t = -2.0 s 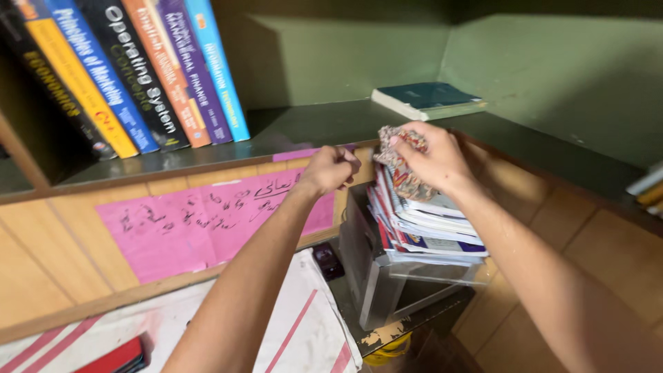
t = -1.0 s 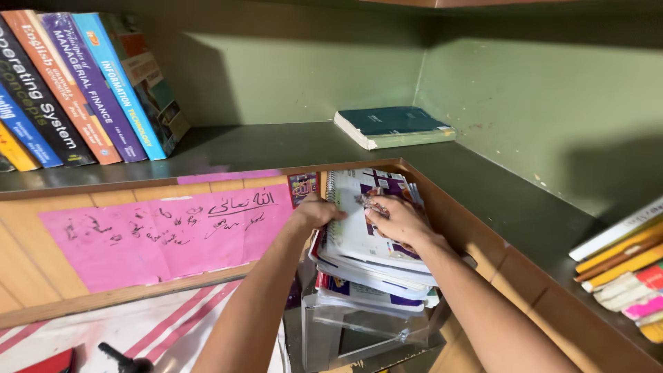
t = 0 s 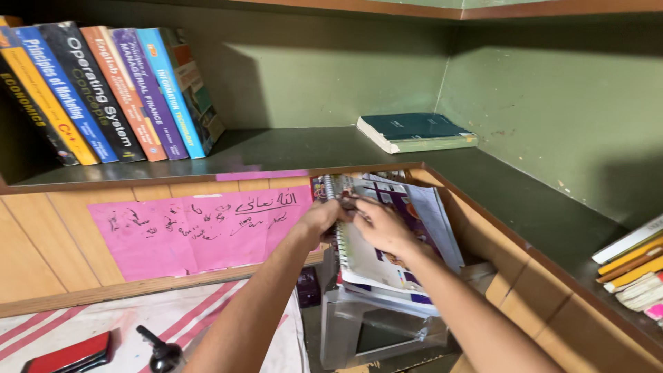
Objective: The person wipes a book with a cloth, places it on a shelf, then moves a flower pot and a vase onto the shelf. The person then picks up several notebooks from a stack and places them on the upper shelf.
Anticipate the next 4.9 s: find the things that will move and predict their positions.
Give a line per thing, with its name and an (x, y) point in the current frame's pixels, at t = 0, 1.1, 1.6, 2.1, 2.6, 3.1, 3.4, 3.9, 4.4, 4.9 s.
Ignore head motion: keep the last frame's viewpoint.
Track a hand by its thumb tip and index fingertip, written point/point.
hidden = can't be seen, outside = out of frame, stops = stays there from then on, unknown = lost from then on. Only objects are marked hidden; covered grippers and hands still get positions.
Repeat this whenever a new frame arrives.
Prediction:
patterned cloth: (349, 203) (378, 179) (389, 109) outside outside (436, 20) (438, 72) (416, 64) (420, 59) (339, 86)
spiral notebook with cereal-picture cover: (378, 238) (241, 279) (189, 187) outside outside outside outside outside outside outside
left hand: (348, 214)/(345, 214) (282, 213)/(295, 193) (202, 148)/(218, 104) outside outside outside outside outside outside (303, 29)/(310, 31)
right hand: (356, 217)/(349, 202) (327, 224)/(331, 142) (296, 137)/(342, 82) outside outside outside outside outside/(424, 13) outside/(430, 6) (342, 22)/(345, 35)

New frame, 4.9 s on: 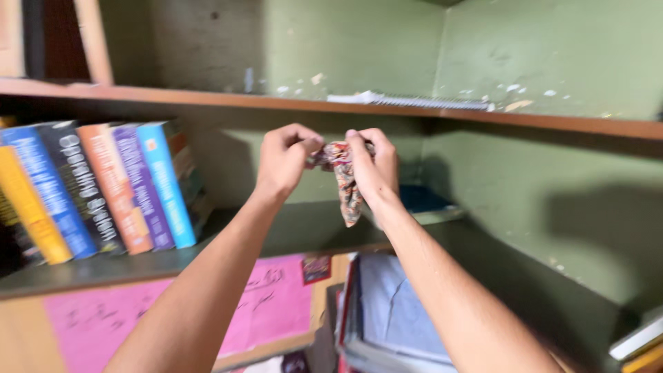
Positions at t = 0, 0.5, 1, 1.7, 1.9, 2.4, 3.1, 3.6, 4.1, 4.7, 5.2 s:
patterned cloth: (343, 174) (202, 279) outside outside outside outside outside hidden hidden hidden hidden
coverless lined notebook: (394, 306) (394, 306) (394, 306) (394, 306) (394, 306) (414, 306) (404, 320) outside (327, 360) (383, 258) outside
left hand: (317, 140)/(322, 141) (137, 270)/(147, 267) outside/(143, 367) (297, 283)/(303, 282) (345, 280)/(344, 276) (374, 290)/(364, 280) (374, 294)/(362, 294) (359, 326)/(357, 306) (317, 315)/(319, 279) (280, 217)/(322, 195) outside
right hand: (351, 134)/(353, 142) (158, 256)/(163, 265) (179, 367)/(191, 351) (383, 284)/(384, 277) (423, 297)/(429, 291) (440, 312)/(449, 308) (413, 315)/(426, 304) (415, 304)/(371, 263) (386, 334)/(381, 308) (444, 217)/(388, 192) outside

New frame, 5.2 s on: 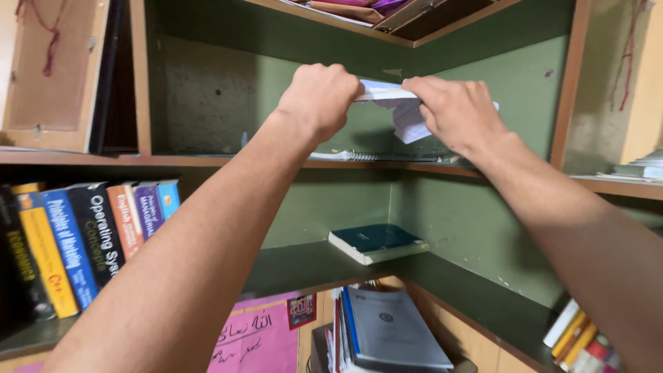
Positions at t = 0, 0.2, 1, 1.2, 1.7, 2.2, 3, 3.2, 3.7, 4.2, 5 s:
coverless lined notebook: (394, 100) (392, 110) (378, 151) stops
left hand: (333, 105)/(351, 103) (339, 109)/(353, 110) (356, 154)/(358, 152) (351, 156)/(352, 152) (359, 156)/(346, 148) (359, 154)/(349, 147) (356, 143)/(353, 145) (364, 160)/(364, 163) (350, 255)/(350, 259) (345, 319)/(350, 310) (344, 330)/(351, 322)
right hand: (423, 107)/(406, 86) (416, 113)/(401, 96) (408, 156)/(397, 153) (408, 159)/(404, 150) (397, 160)/(399, 159) (388, 156)/(391, 160) (397, 158)/(397, 152) (384, 165)/(379, 155) (357, 263)/(356, 246) (337, 352)/(352, 342) outside/(369, 337)

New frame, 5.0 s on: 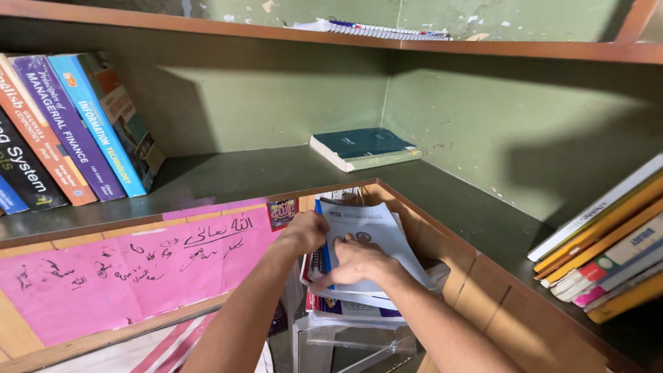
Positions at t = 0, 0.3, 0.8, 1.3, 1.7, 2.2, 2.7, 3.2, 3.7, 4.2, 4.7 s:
report file with blue spine: (368, 243) (361, 248) (360, 265) (333, 265) (336, 127) outside outside (371, 7) (361, 9) (361, 23) (370, 18)
left hand: (318, 238)/(326, 230) (311, 246)/(321, 233) (311, 245)/(300, 231) (280, 221)/(292, 213) (238, 71)/(270, 58) outside outside (340, 14)/(337, 10) (330, 13)/(325, 5) (332, 11)/(323, 5) outside
right hand: (318, 287)/(343, 247) (339, 273)/(336, 257) (365, 256)/(348, 246) (366, 245)/(336, 220) (404, 79)/(345, 59) outside outside (408, 23)/(401, 17) (388, 14)/(395, 6) (392, 25)/(386, 19) (385, 19)/(377, 9)

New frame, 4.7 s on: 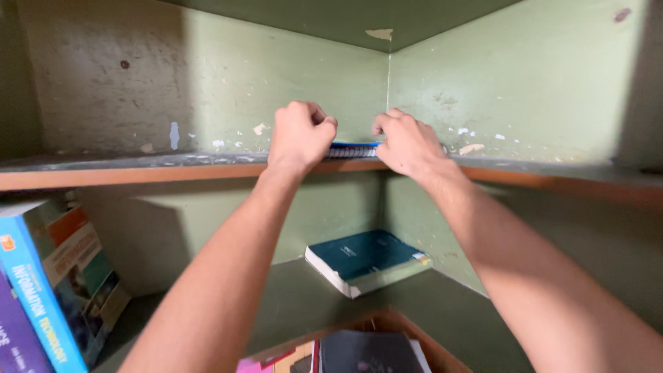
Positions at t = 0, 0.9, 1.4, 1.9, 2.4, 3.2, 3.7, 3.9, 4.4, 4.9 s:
dark gray spiral notebook: (368, 354) (368, 354) (386, 362) (377, 371) (374, 362) outside (362, 354) (354, 300) (367, 140) (376, 15)
left hand: (331, 121)/(326, 126) outside/(333, 368) outside outside outside outside outside outside (184, 165)/(210, 130) outside
right hand: (389, 144)/(378, 135) (342, 359)/(334, 348) outside outside outside outside outside outside/(332, 366) (491, 148)/(400, 100) (460, 7)/outside

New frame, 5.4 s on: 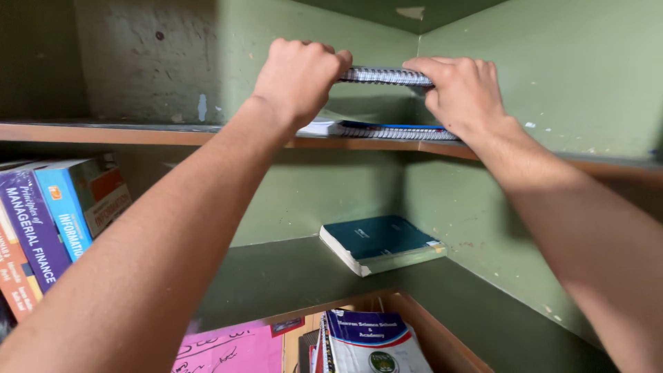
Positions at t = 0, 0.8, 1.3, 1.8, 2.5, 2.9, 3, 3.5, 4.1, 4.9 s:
dark gray spiral notebook: (383, 78) (378, 118) (373, 120) (373, 123) (374, 124) (365, 121) (364, 117) (367, 122) stops
left hand: (317, 76)/(335, 69) (334, 124)/(332, 118) (344, 126)/(336, 118) (343, 119)/(328, 118) (343, 118)/(318, 120) (330, 115)/(313, 118) (325, 118)/(314, 119) (312, 159)/(310, 158) (298, 354)/(309, 342) outside
right hand: (435, 87)/(408, 65) (400, 132)/(438, 104) (414, 126)/(432, 108) (408, 130)/(419, 125) (413, 140)/(416, 131) (405, 124)/(399, 105) (404, 124)/(393, 109) (425, 136)/(404, 129) (353, 340)/(352, 329) outside

